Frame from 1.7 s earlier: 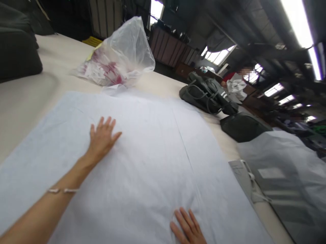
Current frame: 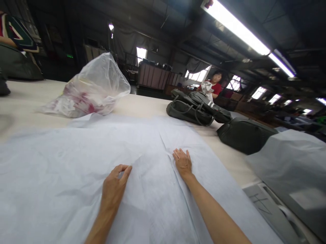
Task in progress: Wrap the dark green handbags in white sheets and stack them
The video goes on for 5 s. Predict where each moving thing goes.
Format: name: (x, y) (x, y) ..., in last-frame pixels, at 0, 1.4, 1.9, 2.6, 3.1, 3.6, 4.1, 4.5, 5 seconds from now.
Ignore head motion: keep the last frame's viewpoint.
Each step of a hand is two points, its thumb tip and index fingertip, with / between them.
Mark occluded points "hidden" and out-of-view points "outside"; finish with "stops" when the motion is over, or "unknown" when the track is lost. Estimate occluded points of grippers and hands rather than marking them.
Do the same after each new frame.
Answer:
large white wrapping sheet: (97, 186) (125, 200) (102, 187) (98, 190) (86, 201) (91, 195) (95, 188) (94, 190) (96, 191)
second white wrapping sheet: (211, 186) outside (217, 197) (216, 200) (207, 201) (203, 196) (206, 192) (204, 189) (206, 192)
right hand: (175, 154)/(173, 152) (187, 188)/(191, 174) (211, 236)/(204, 216) (180, 172)/(182, 163) (157, 184)/(158, 168) (154, 161)/(157, 153) (156, 156)/(160, 148) (155, 158)/(158, 148) (153, 162)/(157, 150)

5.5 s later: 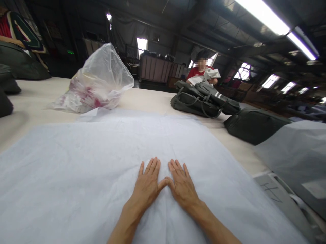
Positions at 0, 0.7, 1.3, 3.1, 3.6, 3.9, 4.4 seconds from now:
second white wrapping sheet: (214, 180) (218, 184) (192, 178) stops
left hand: (166, 179)/(161, 161) (163, 175)/(160, 161) (159, 176)/(161, 170) (163, 176)/(160, 162) (166, 178)/(161, 163) stops
right hand: (167, 175)/(169, 162) (167, 179)/(167, 164) (264, 193)/(253, 187) (297, 197)/(304, 204) (158, 140)/(159, 141) (158, 140)/(160, 141) (157, 142)/(161, 142)

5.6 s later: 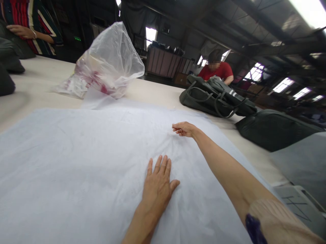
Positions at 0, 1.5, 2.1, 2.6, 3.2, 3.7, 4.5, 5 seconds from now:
large white wrapping sheet: (112, 169) (112, 169) outside hidden hidden outside outside outside

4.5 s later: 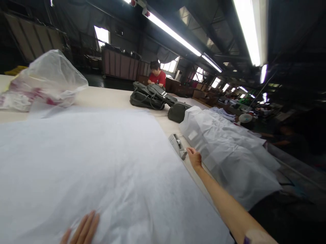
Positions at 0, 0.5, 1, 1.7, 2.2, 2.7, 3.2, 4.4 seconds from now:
large white wrapping sheet: (76, 173) (76, 173) (76, 173) (76, 173) (76, 173) (76, 173) (76, 173) outside

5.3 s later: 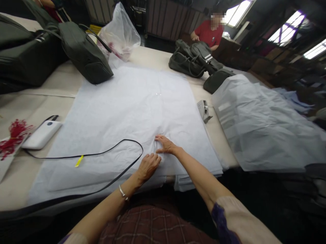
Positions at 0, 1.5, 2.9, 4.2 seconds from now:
left hand: (156, 161)/(158, 162) (154, 157)/(157, 152) (151, 174)/(157, 158) (151, 173)/(153, 160)
right hand: (157, 153)/(154, 141) (162, 168)/(165, 170) unknown

